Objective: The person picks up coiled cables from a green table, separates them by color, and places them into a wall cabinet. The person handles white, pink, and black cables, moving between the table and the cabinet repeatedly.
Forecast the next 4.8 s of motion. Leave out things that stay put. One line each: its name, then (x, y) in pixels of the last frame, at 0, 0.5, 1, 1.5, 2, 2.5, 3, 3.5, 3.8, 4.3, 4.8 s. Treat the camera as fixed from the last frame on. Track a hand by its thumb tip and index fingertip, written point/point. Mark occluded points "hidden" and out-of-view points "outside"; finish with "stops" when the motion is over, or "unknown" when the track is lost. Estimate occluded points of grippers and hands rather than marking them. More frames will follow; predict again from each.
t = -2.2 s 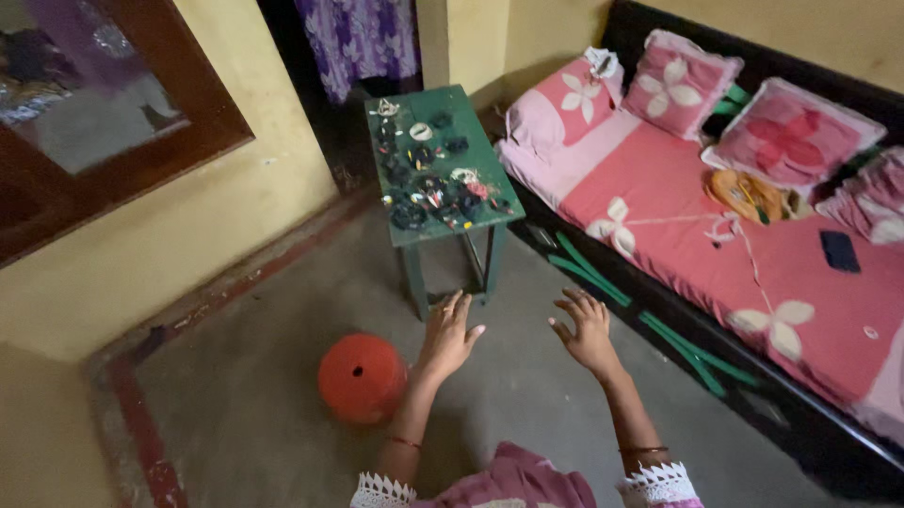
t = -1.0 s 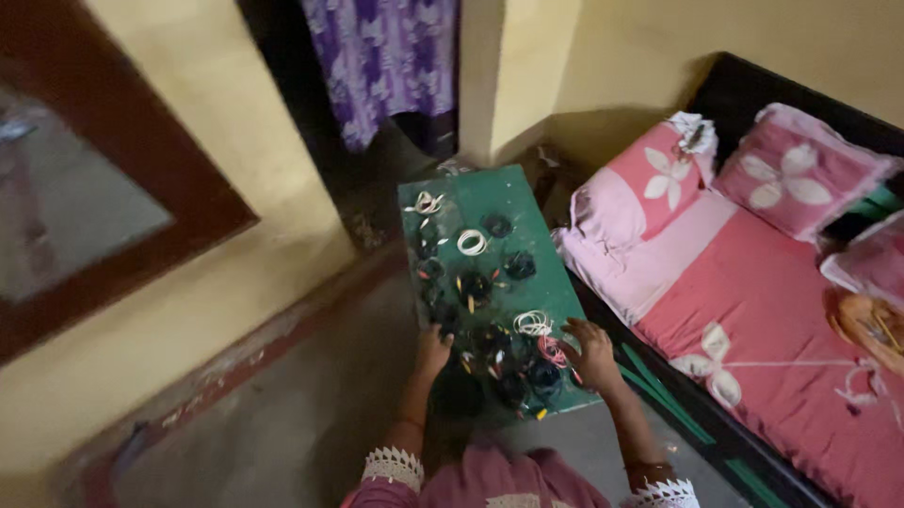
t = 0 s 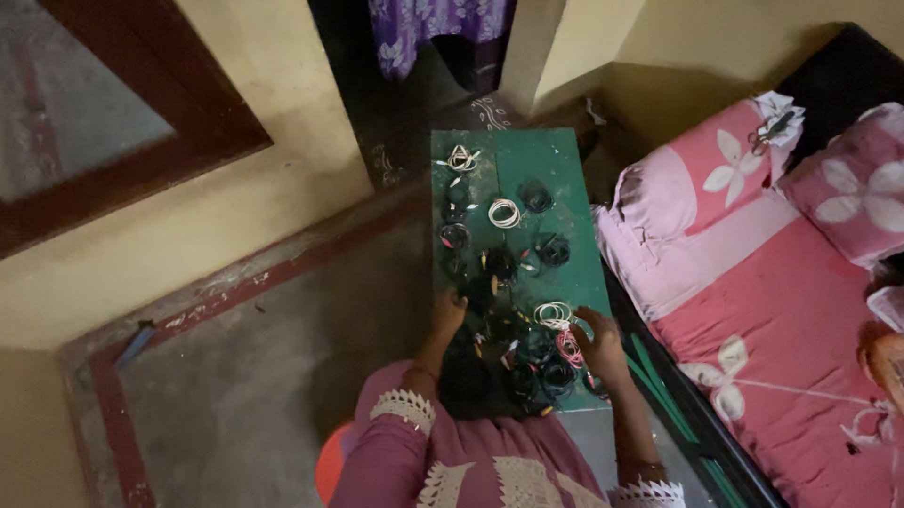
cream cable bundle with plugs: (460, 159) (460, 159) (460, 159) (460, 159) (460, 159) (569, 297) (611, 293) (595, 277) (586, 249) (609, 249) (594, 232)
left hand: (471, 292)/(458, 285) (486, 286)/(483, 277) (523, 285)/(524, 280) (517, 258)/(522, 249) (533, 255)/(537, 245) (547, 253)/(551, 245) (575, 296)/(578, 292) (589, 281)/(601, 284) (588, 238)/(596, 239) (608, 241)/(620, 239) (598, 217)/(605, 218)
right hand: (571, 327)/(578, 310) (516, 331)/(516, 316) (534, 367)/(537, 358) (568, 323)/(573, 316) (573, 293)/(584, 288) (568, 295)/(577, 303) (613, 313)/(614, 313) (587, 280)/(592, 282) (657, 334)/(661, 339) (634, 329)/(638, 331) (599, 297)/(626, 306)

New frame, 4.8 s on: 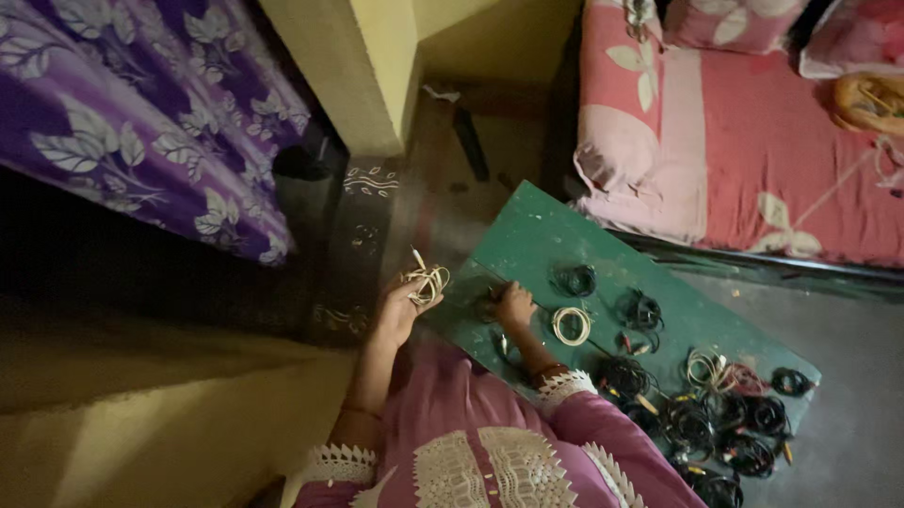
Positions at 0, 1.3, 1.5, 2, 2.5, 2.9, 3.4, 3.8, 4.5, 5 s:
cream cable bundle with plugs: (427, 284) (480, 290) (479, 285) (477, 284) (451, 308) (451, 340) outside outside outside outside
black cable with red plug: (493, 296) (524, 281) (519, 284) (514, 288) (524, 287) (526, 336) outside outside outside outside
left hand: (418, 281)/(422, 272) (477, 267)/(485, 264) (484, 278)/(483, 264) (497, 281)/(493, 261) (483, 286)/(492, 278) (506, 331)/(510, 318) (572, 477)/(582, 469) outside outside outside
right hand: (485, 304)/(507, 286) (522, 270)/(515, 260) (517, 275)/(511, 271) (518, 277)/(514, 275) (531, 278)/(525, 281) (538, 324)/(536, 323) (602, 504)/(611, 495) outside outside outside

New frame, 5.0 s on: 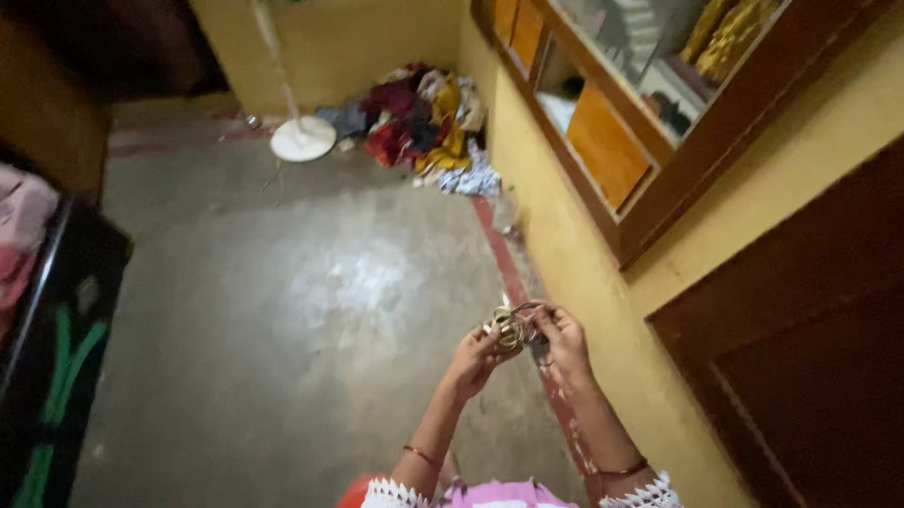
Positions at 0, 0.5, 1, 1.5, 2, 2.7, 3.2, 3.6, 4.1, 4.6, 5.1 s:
cream cable bundle with plugs: (504, 329) (475, 208) (480, 139) (484, 90) (501, 99) (556, 88) hidden hidden hidden hidden hidden
black cable with red plug: (531, 323) (492, 203) (490, 139) (494, 97) (507, 100) (563, 94) hidden hidden hidden hidden hidden
left hand: (495, 327)/(507, 323) (471, 207)/(481, 204) (487, 144)/(489, 138) (488, 93)/(492, 93) (502, 100)/(499, 101) (545, 86)/(545, 95) (542, 89)/(542, 97) (540, 75)/(543, 83) (534, 64)/(538, 69) (532, 87)/(538, 89) (475, 164)/(480, 172)
right hand: (540, 310)/(532, 307) (488, 197)/(491, 196) (490, 134)/(489, 134) (505, 85)/(502, 87) (507, 91)/(507, 92) (568, 85)/(570, 88) (595, 69)/(601, 73) (580, 95)/(587, 99) (556, 87)/(562, 89) (525, 122)/(534, 129) (410, 202)/(413, 211)

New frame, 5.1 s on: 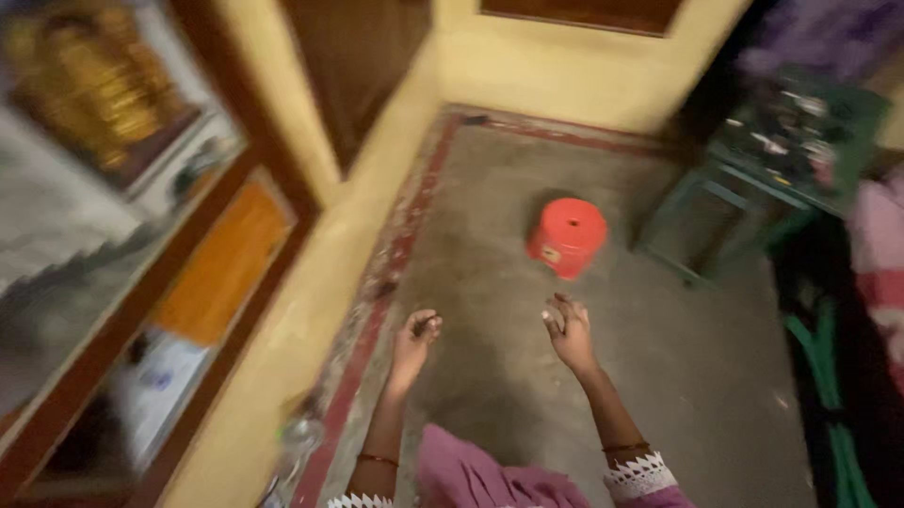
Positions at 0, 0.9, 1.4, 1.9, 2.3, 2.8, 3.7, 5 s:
neat round white cable coil: (811, 104) (811, 104) (811, 104) (811, 104) (811, 104) (811, 104) (811, 104) (799, 142)
left hand: (434, 319)/(434, 310) (804, 273)/(811, 257) (867, 231)/(875, 216) outside outside outside (898, 70)/(887, 61) outside
right hand: (543, 317)/(550, 299) outside outside outside outside outside outside/(901, 81) outside

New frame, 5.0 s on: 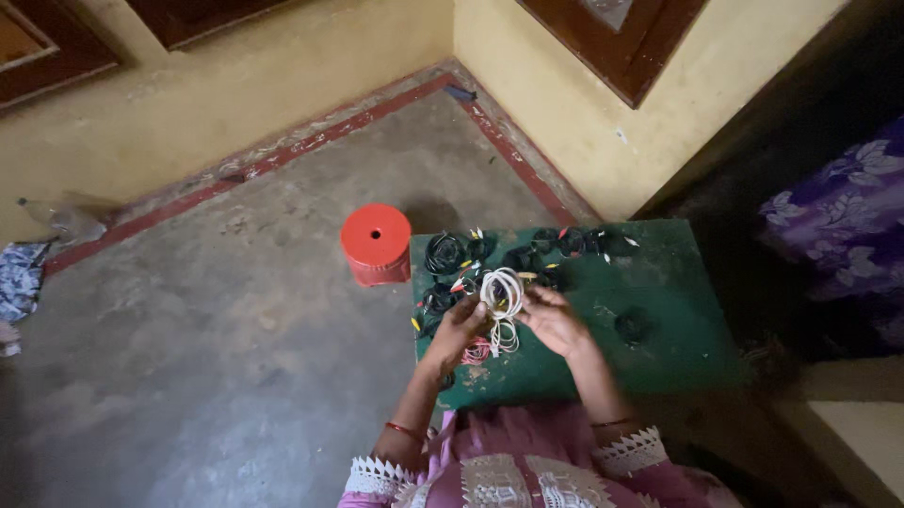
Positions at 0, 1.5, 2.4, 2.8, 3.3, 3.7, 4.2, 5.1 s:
neat round white cable coil: (501, 291) (425, 298) (362, 337) (376, 319) (391, 317) (406, 324) (378, 339) (207, 402)
loose white cable coil: (503, 336) (503, 336) (482, 340) (489, 350) (490, 310) (464, 308) (371, 350) (196, 407)
left hand: (480, 307)/(487, 298) (417, 307)/(422, 305) (355, 351)/(358, 346) (367, 335)/(371, 330) (382, 334)/(388, 328) (396, 343)/(399, 337) (367, 360)/(374, 356) (167, 435)/(159, 429)
right hand: (526, 299)/(515, 287) (564, 327)/(565, 313) (474, 333)/(481, 315) (487, 337)/(492, 328) (489, 304)/(486, 299) (463, 308)/(463, 281) (392, 383)/(361, 353) (201, 414)/(170, 422)

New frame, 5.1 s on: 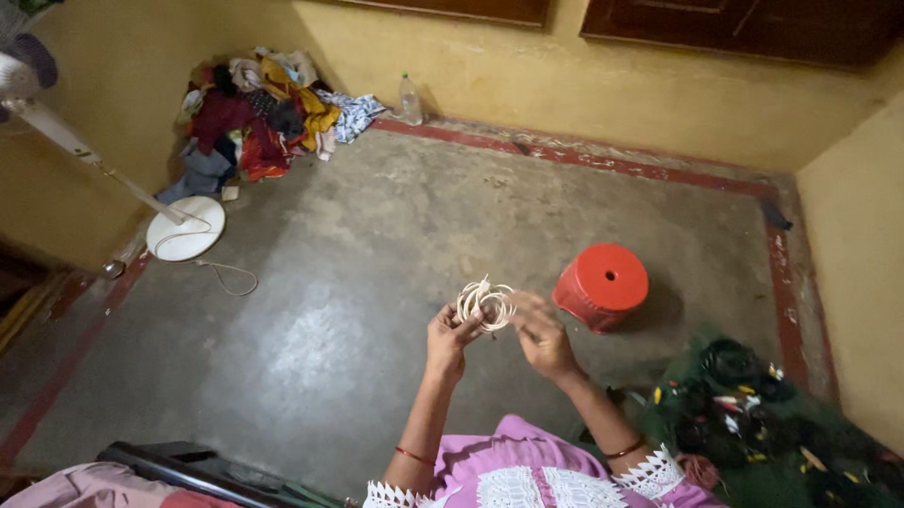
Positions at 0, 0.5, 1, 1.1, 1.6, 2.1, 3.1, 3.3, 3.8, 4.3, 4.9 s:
neat round white cable coil: (476, 305) (467, 213) (436, 132) (428, 119) (379, 64) (352, 18) outside outside outside outside outside
loose white cable coil: (493, 309) (486, 207) (451, 125) (444, 111) (436, 50) outside outside outside hidden hidden hidden
left hand: (478, 314)/(473, 304) (469, 222)/(463, 215) (438, 139)/(432, 134) (428, 124)/(425, 121) (372, 65)/(375, 66) (344, 19)/(348, 23) outside outside outside outside outside
right hand: (520, 325)/(506, 314) (491, 219)/(482, 221) (458, 146)/(453, 147) (452, 133)/(447, 135) (449, 74)/(446, 73) (414, 3)/(411, 3) outside outside outside outside outside

